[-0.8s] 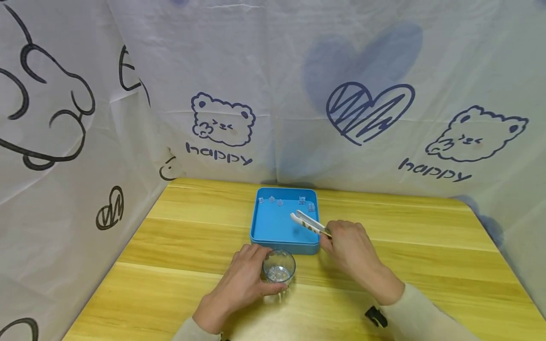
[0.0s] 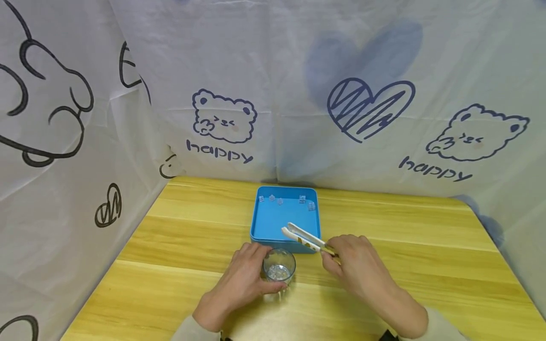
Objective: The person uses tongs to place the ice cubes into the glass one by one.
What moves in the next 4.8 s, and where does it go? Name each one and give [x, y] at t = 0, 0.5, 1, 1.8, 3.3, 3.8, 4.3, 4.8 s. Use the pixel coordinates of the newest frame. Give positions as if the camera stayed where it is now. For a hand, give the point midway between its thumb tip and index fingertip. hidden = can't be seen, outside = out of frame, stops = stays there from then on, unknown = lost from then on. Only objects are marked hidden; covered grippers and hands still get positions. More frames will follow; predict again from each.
white tongs with gold handle: [311, 241] [309, 252] [307, 261] [307, 264] [313, 246] [321, 222] [319, 207] [312, 203]
clear ice cube: [286, 228] [279, 239] [278, 251] [279, 254] hidden hidden hidden hidden
right hand: [321, 248] [317, 258] [316, 269] [317, 269] [322, 252] [329, 229] [331, 218] [320, 212]

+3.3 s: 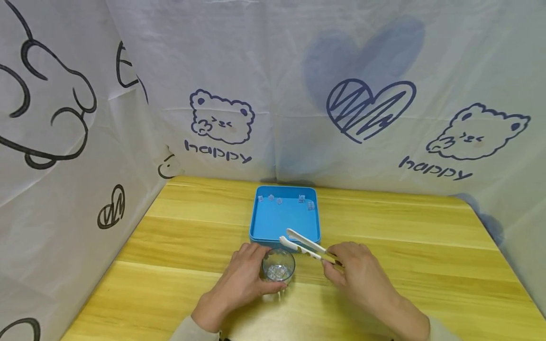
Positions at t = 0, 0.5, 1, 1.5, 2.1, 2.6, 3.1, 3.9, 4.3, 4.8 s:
white tongs with gold handle: [312, 247] [320, 223] [319, 208] [312, 204] [306, 204] [306, 206] [306, 215] [308, 215] [310, 215] [305, 212]
clear ice cube: [301, 198] [301, 198] [301, 198] [301, 198] [301, 199] [298, 202] [296, 211] stops
right hand: [321, 254] [328, 230] [331, 219] [319, 213] [311, 213] [312, 213] [315, 222] [318, 224] [320, 224] [312, 221]

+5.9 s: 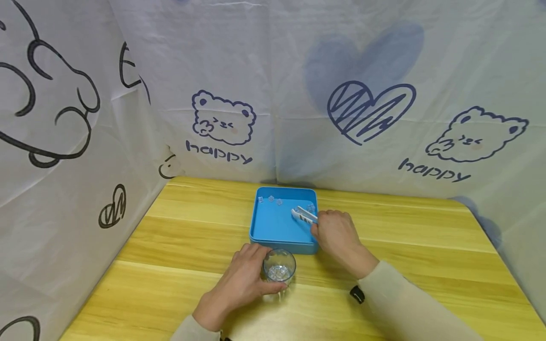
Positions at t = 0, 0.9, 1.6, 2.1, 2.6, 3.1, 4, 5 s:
white tongs with gold handle: [308, 216] [312, 220] [317, 226] [318, 230] [314, 235] [310, 257] [307, 274] [307, 271]
clear ice cube: [295, 210] [295, 211] [296, 216] [297, 218] [291, 222] [281, 243] [279, 262] hidden
right hand: [317, 225] [322, 230] [326, 237] [326, 239] [324, 243] [321, 264] [316, 277] [316, 275]

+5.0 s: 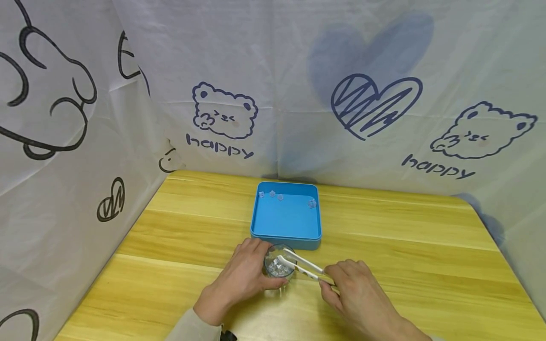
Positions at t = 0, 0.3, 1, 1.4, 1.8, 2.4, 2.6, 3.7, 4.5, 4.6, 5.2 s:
white tongs with gold handle: [308, 268] [308, 268] [308, 261] [320, 224] [318, 207] [310, 198] [308, 198] [310, 209] [308, 213] [307, 216] [308, 222]
clear ice cube: [312, 203] [312, 203] [312, 203] [312, 203] [312, 203] hidden hidden [306, 209] [296, 221] stops
right hand: [318, 272] [318, 272] [320, 265] [327, 234] [327, 221] [316, 207] [312, 205] [317, 218] [317, 223] [317, 224] [317, 231]

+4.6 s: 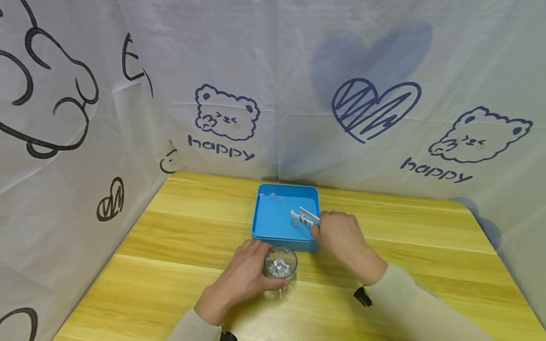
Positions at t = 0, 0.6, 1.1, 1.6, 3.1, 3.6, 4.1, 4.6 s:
white tongs with gold handle: [308, 217] [308, 224] [308, 225] [309, 224] [315, 253] [310, 266] stops
clear ice cube: [296, 223] [296, 222] [296, 220] [296, 217] [286, 239] [282, 254] stops
right hand: [317, 226] [317, 233] [317, 233] [319, 234] [326, 263] [321, 272] stops

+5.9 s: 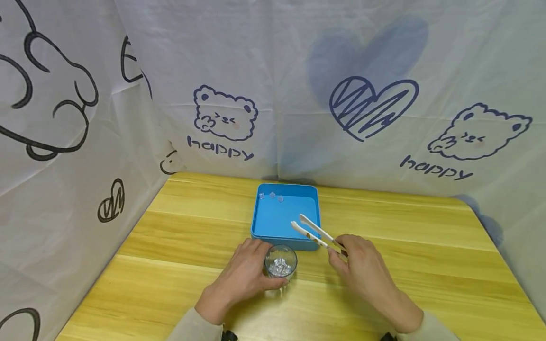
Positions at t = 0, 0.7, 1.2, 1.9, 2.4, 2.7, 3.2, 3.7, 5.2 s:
white tongs with gold handle: [319, 234] [309, 200] [300, 199] [293, 200] [293, 202] [295, 201] [301, 204] [307, 209] [319, 221]
clear ice cube: [281, 198] [281, 198] [281, 198] [281, 198] [281, 197] [282, 196] [286, 198] [291, 201] [299, 210]
right hand: [327, 243] [317, 211] [307, 208] [301, 208] [300, 209] [303, 210] [310, 212] [317, 219] [328, 230]

